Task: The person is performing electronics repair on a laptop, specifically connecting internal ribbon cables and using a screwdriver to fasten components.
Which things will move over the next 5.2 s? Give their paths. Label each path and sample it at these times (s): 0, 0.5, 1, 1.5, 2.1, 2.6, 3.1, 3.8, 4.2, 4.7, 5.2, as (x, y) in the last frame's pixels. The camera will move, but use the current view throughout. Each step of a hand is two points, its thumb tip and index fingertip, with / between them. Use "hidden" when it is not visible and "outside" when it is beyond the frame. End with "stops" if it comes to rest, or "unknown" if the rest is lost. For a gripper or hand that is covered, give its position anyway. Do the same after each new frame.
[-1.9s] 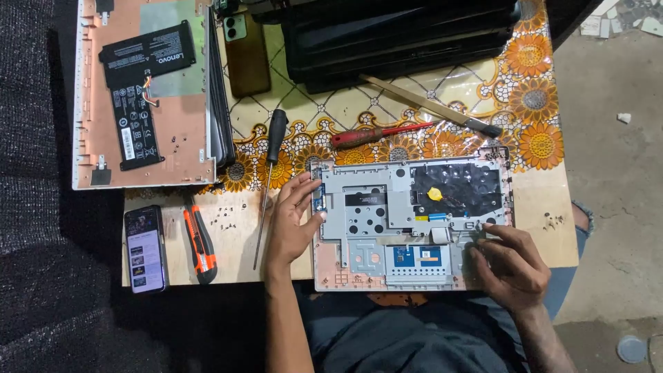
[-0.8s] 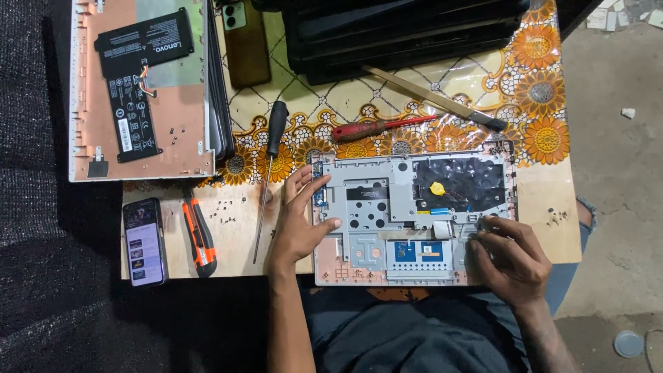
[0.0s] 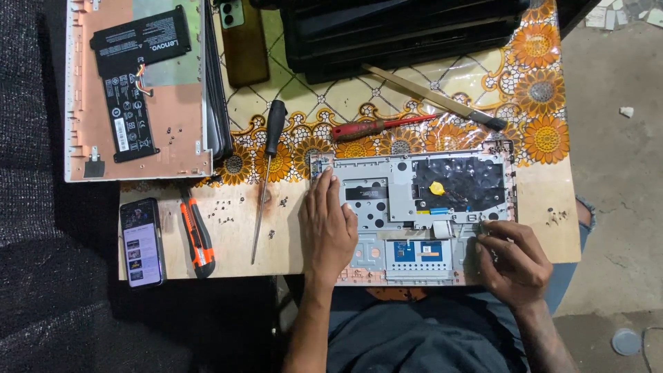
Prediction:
left hand: (345, 205)/(338, 179) (349, 208)/(349, 174) (347, 210)/(362, 171) (349, 209)/(362, 172) (349, 209)/(363, 172) (349, 209)/(362, 171) (349, 208)/(363, 171) (349, 208)/(363, 172) (347, 209)/(364, 171) (361, 201)/(365, 172) (415, 215)/(356, 172)
right hand: (479, 247)/(482, 238) (482, 245)/(485, 233) (479, 241)/(485, 231) (491, 242)/(497, 240) (479, 243)/(477, 236) (413, 226)/(417, 220) (414, 226)/(415, 222) (487, 245)/(486, 233) (498, 249)/(490, 236) (490, 254)/(488, 234) (491, 257)/(486, 235)

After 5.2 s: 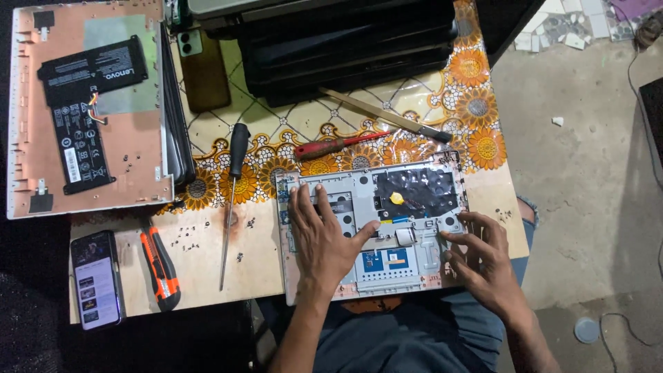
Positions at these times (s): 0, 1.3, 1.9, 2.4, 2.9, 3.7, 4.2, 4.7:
right hand: (448, 257)/(442, 237) (448, 254)/(441, 236) (446, 254)/(443, 235) (446, 246)/(446, 233) (448, 247)/(448, 233) (446, 245)/(446, 230) (450, 247)/(476, 213) (452, 241)/(535, 220)

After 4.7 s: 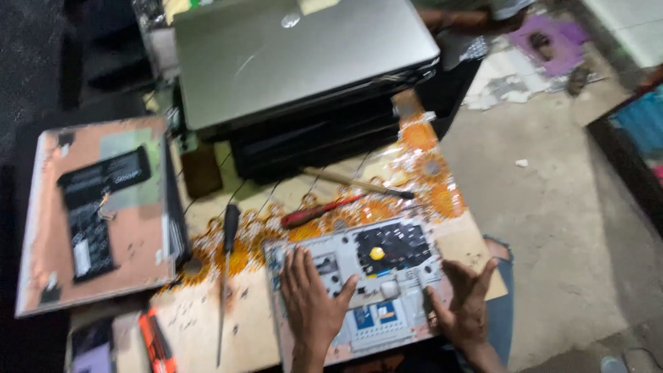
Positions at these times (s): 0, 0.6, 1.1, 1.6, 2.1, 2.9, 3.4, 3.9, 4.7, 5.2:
left hand: (357, 276)/(303, 249) (358, 279)/(303, 250) (355, 280)/(303, 251) (353, 279)/(302, 251) (353, 279)/(304, 251) (325, 284)/(305, 264) (218, 336)/(220, 326) (230, 333)/(230, 321) (210, 318)/(208, 308) (231, 315)/(230, 300)
right hand: (432, 292)/(495, 263) (490, 261)/(589, 258) (450, 273)/(450, 267) (425, 272)/(427, 261) (429, 267)/(434, 272) (443, 276)/(436, 283) (445, 269)/(433, 276) stops

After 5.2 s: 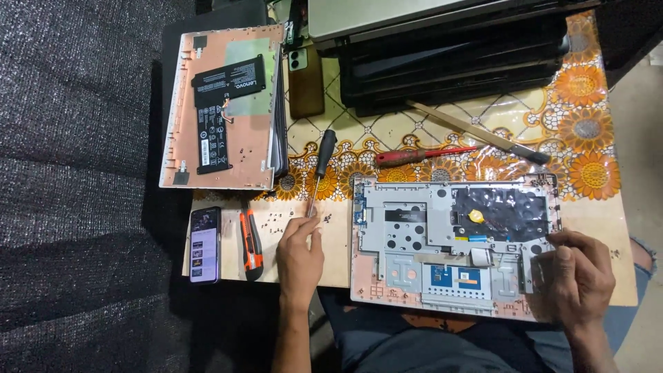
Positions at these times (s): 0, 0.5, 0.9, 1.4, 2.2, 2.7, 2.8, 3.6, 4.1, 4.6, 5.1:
tiny black screw: hidden hidden hidden hidden hidden hidden hidden hidden (328, 214) (382, 233) (450, 256)
left hand: (316, 230)/(317, 217) (322, 224)/(323, 209) (327, 223)/(329, 210) (325, 225)/(330, 216) (321, 224)/(329, 218) (322, 218)/(328, 214) (321, 218)/(328, 212) (321, 217)/(326, 212) (322, 212)/(329, 212) (352, 227)/(355, 219) (452, 263)/(457, 257)
right hand: (561, 247)/(542, 253) (561, 248)/(543, 251) (560, 250)/(544, 253) (559, 248)/(547, 248) (556, 249)/(547, 249) (558, 248)/(548, 253) (559, 248)/(548, 253) (560, 247)/(548, 251) (561, 247)/(547, 251) (562, 245)/(545, 245) (503, 273)/(510, 254)

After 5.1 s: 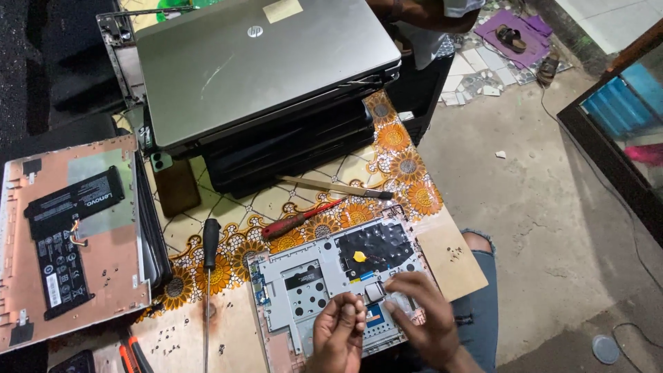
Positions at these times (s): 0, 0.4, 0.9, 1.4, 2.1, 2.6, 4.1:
tiny black screw: (351, 303) (354, 301) (356, 305) (359, 308) (410, 274) (405, 267) (400, 268)
left hand: (355, 308)/(358, 301) (350, 305)/(352, 297) (351, 311)/(354, 301) (353, 310)/(357, 302) (341, 310)/(361, 289) (345, 317)/(366, 286) (346, 312)/(373, 275)
right hand: (386, 304)/(386, 285) (360, 319)/(356, 301) (359, 321)/(359, 311) (360, 317)/(361, 309) (412, 277)/(410, 273) (407, 272)/(407, 267) (406, 268)/(401, 268)

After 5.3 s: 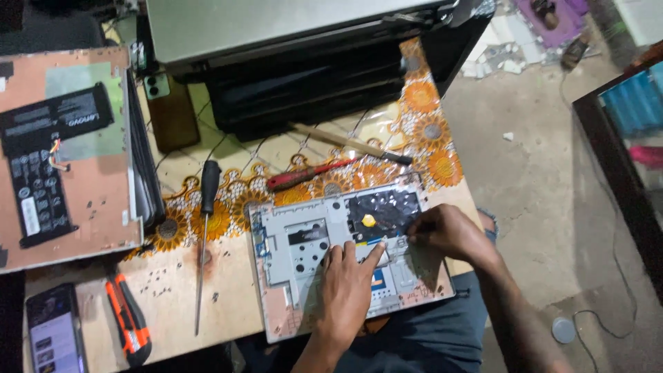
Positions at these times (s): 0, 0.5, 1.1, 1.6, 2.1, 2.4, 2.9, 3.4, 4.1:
tiny black screw: (408, 237) (403, 233) (396, 228) (378, 295) (376, 287) (384, 282) (384, 291) (439, 260) (420, 271)
left hand: (353, 268)/(379, 241) (349, 269)/(380, 243) (357, 272)/(378, 242) (357, 278)/(377, 242) (371, 271)/(388, 244) (382, 276)/(386, 264) (381, 285)/(380, 282) (346, 282)/(359, 249) (350, 281)/(371, 251)
right hand: (414, 240)/(408, 239) (411, 235)/(419, 241) (396, 230)/(394, 225) (379, 301)/(375, 292) (380, 296)/(377, 285) (388, 294)/(388, 280) (387, 299)/(388, 292) (441, 264)/(439, 259) (424, 274)/(421, 266)

